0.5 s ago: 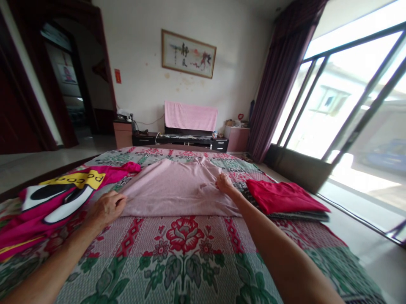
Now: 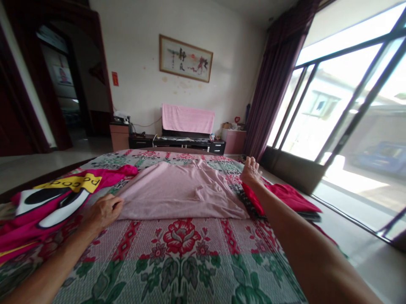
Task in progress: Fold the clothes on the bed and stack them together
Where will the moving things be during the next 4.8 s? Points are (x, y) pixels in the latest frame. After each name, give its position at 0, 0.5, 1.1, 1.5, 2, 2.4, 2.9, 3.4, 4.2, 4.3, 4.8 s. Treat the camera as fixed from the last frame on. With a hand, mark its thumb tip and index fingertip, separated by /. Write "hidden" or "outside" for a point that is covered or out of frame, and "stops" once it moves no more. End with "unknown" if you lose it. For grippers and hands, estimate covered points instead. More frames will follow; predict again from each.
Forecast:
left hand: (121, 203)/(122, 204) (121, 202)/(122, 203) (120, 202)/(122, 204) (120, 203)/(122, 204) (120, 202)/(122, 204) (121, 203)/(122, 204) (120, 203)/(122, 203) (120, 203)/(121, 203) (111, 197)/(113, 195) (103, 194)/(105, 193) (107, 202)/(109, 203)
right hand: (241, 171)/(242, 161) (225, 182)/(226, 180) (227, 176)/(228, 180) unknown

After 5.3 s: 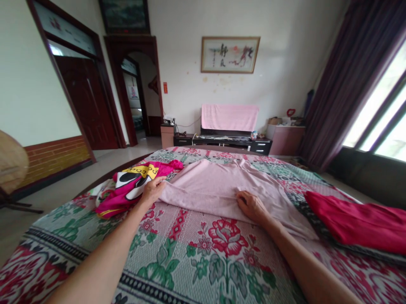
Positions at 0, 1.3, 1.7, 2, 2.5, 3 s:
left hand: (164, 183)/(166, 179) (168, 177)/(170, 175) (172, 174)/(170, 176) (174, 176)/(175, 174) (186, 190)/(186, 189) unknown

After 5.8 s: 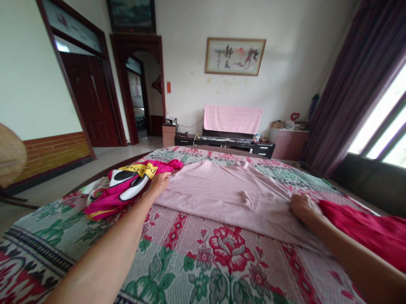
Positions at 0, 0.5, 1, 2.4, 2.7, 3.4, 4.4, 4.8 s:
light pink shirt: (228, 195) (227, 195) (226, 196) (226, 193) (221, 191) stops
left hand: (165, 179)/(171, 174) (176, 184)/(178, 181) unknown

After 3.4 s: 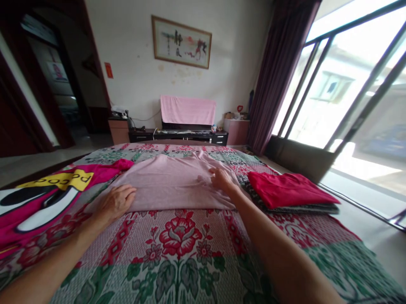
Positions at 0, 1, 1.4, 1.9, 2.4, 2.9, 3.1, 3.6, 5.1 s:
light pink shirt: (178, 182) (176, 184) (176, 183) (177, 183) (178, 183) (177, 183) (178, 183) (178, 182) (182, 199)
left hand: (133, 195)/(136, 192) (133, 195)/(137, 192) (131, 195)/(137, 192) (131, 194)/(136, 192) (131, 194)/(136, 192) (131, 195)/(136, 193) (127, 196)/(134, 193) (92, 215)/(107, 204) (83, 203)/(90, 204)
right hand: (212, 178)/(209, 173) (225, 176)/(222, 177) (232, 184)/(228, 181) (229, 179)/(227, 176) (205, 182)/(202, 183) (198, 188)/(195, 182) (207, 188)/(203, 183) (236, 213)/(221, 202) (237, 209)/(226, 206)

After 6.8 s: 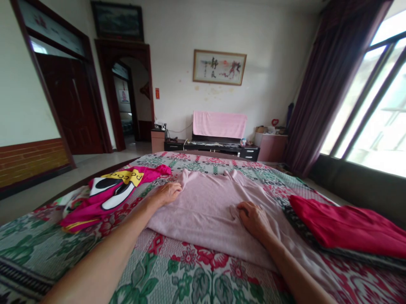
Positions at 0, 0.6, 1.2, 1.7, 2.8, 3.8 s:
left hand: (178, 192)/(182, 195) (172, 185)/(175, 181) (179, 187)/(179, 188) unknown

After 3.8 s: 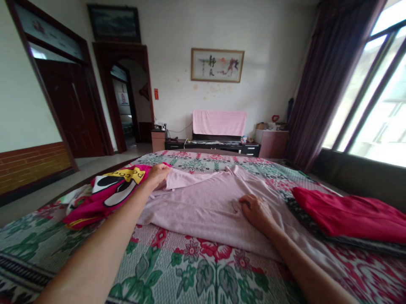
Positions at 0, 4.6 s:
left hand: (171, 170)/(170, 173) (166, 180)/(165, 177)
right hand: (244, 204)/(239, 202) (264, 190)/(267, 195)

